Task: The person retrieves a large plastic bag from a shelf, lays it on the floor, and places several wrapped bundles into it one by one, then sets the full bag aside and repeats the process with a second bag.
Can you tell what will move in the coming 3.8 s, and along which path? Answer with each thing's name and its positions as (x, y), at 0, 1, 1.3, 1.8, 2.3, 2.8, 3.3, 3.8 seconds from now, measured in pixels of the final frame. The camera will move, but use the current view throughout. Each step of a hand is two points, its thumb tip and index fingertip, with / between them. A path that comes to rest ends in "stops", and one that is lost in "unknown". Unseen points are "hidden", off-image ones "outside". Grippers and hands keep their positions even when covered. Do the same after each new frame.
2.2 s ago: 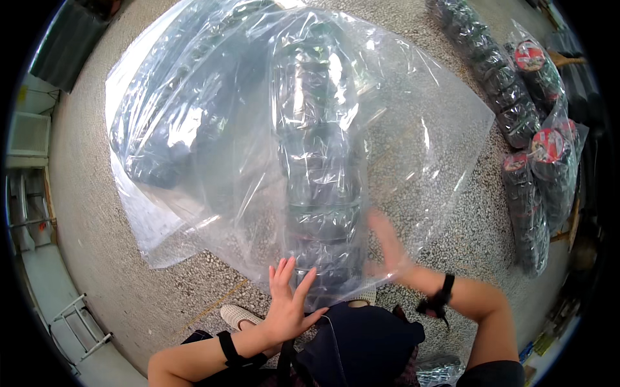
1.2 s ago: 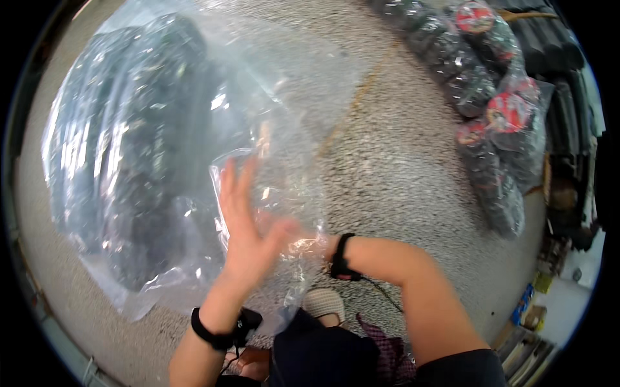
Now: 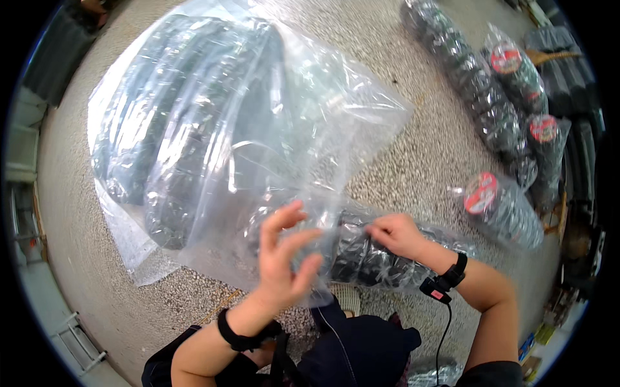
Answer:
large clear plastic bag: (247, 150) (229, 126) (243, 154) (224, 168) (201, 155) hidden hidden outside
wrapped bundle of dark bowls: (203, 135) (203, 135) (203, 135) (203, 135) (192, 155) hidden hidden hidden
wrapped bundle of dark bowls: (363, 247) (282, 141) (247, 160) (269, 185) (249, 194) hidden hidden hidden
left hand: (319, 251)/(313, 236) (228, 252)/(223, 254) (337, 321)/(332, 312) (269, 349)/(265, 344) (212, 301)/(217, 295) unknown
right hand: (374, 229)/(384, 228) (297, 232)/(325, 180) (266, 262)/(259, 236) (370, 112)/(365, 77) (335, 107)/(335, 106) (48, 207)/(53, 214) outside (249, 188)/(237, 176)

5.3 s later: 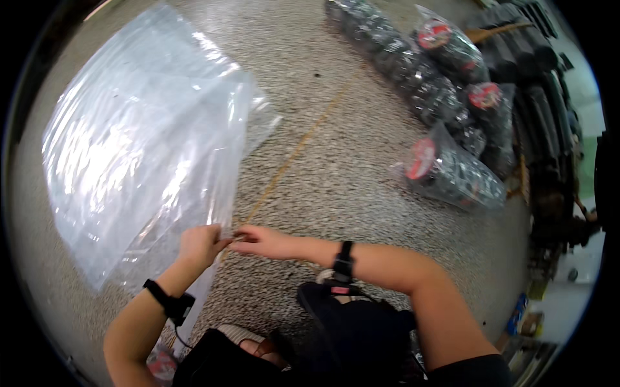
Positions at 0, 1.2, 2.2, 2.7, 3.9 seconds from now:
large clear plastic bag: (155, 155) (188, 147) (306, 161) (334, 173) (329, 168)
wrapped bundle of dark bowls: (455, 174) (282, 165) (266, 168) (311, 150) (295, 121)
left hand: (229, 242)/(214, 242) (51, 134)/(85, 103) (231, 228)/(212, 218) (278, 306)/(271, 299) (261, 282)/(257, 266)
right hand: (239, 247)/(238, 239) (340, 194)/(328, 164) (317, 136)/(308, 149) (375, 78)/(360, 73) (294, 223)/(320, 179)

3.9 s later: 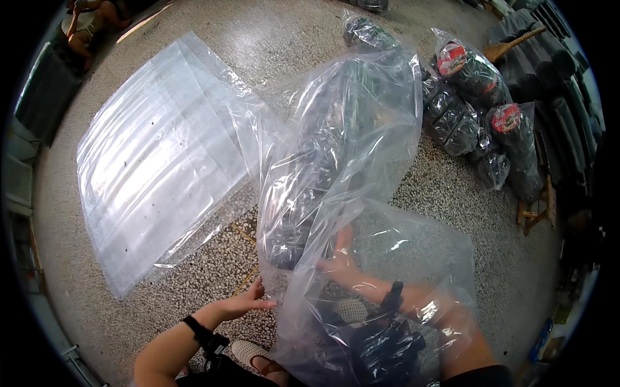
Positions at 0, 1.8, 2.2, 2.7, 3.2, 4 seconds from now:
large clear plastic bag: (349, 203) (320, 200) (306, 202) (304, 190) (276, 175) (297, 169)
wrapped bundle of dark bowls: (315, 160) (228, 90) stops
wrapped bundle of dark bowls: hidden (438, 381) (438, 381) (456, 371) (404, 243) (323, 188)
left hand: (278, 304)/(277, 290) (308, 288)/(315, 264) (257, 281)/(268, 266) (307, 271)/(309, 276) (303, 226)/(322, 228) (342, 323)/(365, 302)
right hand: (312, 254)/(339, 214) (436, 380)/outside outside (445, 366)/(440, 368) (448, 291)/(452, 286) (365, 179)/(353, 179)

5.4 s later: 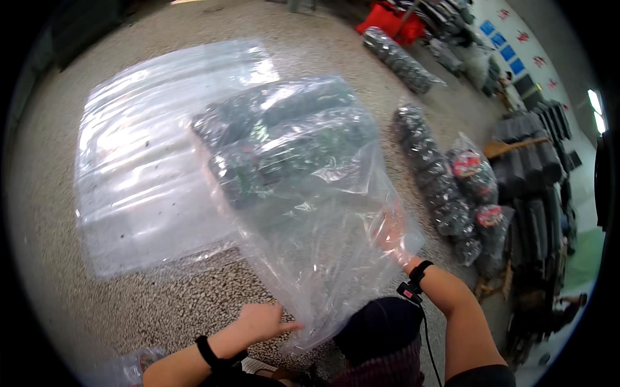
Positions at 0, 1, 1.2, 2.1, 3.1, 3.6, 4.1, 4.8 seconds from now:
large clear plastic bag: (305, 193) (321, 168) (319, 170) (357, 152) (351, 144) (322, 144) (334, 145) (343, 139)
wrapped bundle of dark bowls: (431, 174) (414, 146) (418, 149) (383, 190) (360, 126) (342, 123) stops
wrapped bundle of dark bowls: hidden hidden hidden (473, 190) (473, 190) (463, 205) (441, 214) (402, 223)
left hand: (297, 321)/(277, 316) (354, 255)/(355, 229) (340, 235)/(346, 222) (414, 227)/(404, 190) (413, 236)/(410, 233) (342, 221)/(337, 208) (366, 194)/(365, 205) (383, 163)/(380, 164)
right hand: (375, 227)/(384, 203) (425, 150)/(433, 148) (428, 152)/(431, 157) (411, 160)/(407, 164) (336, 169)/(322, 161) (462, 215)/(470, 210) (439, 234)/(441, 237) (404, 271)/(408, 271)

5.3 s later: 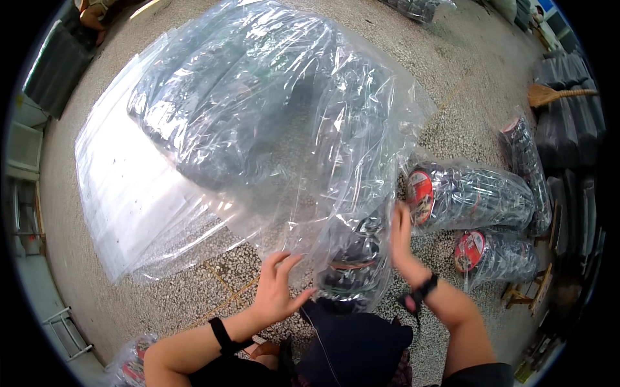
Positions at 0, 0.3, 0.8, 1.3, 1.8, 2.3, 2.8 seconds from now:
large clear plastic bag: (276, 121) (279, 121) (277, 122) (272, 130) (257, 126) (90, 128) hidden
wrapped bundle of dark bowls: (354, 179) (347, 171) (293, 130) (300, 141) (295, 165) hidden hidden
left hand: (310, 284)/(296, 254) (291, 246)/(286, 244) (324, 272)/(317, 271) (253, 274)/(216, 230) (259, 251)/(260, 242) unknown
right hand: (393, 214)/(396, 205) (345, 273)/(373, 234) (274, 208)/(272, 169) (414, 109)/(417, 69) (396, 115)/(396, 115) (255, 134)/(246, 143) unknown

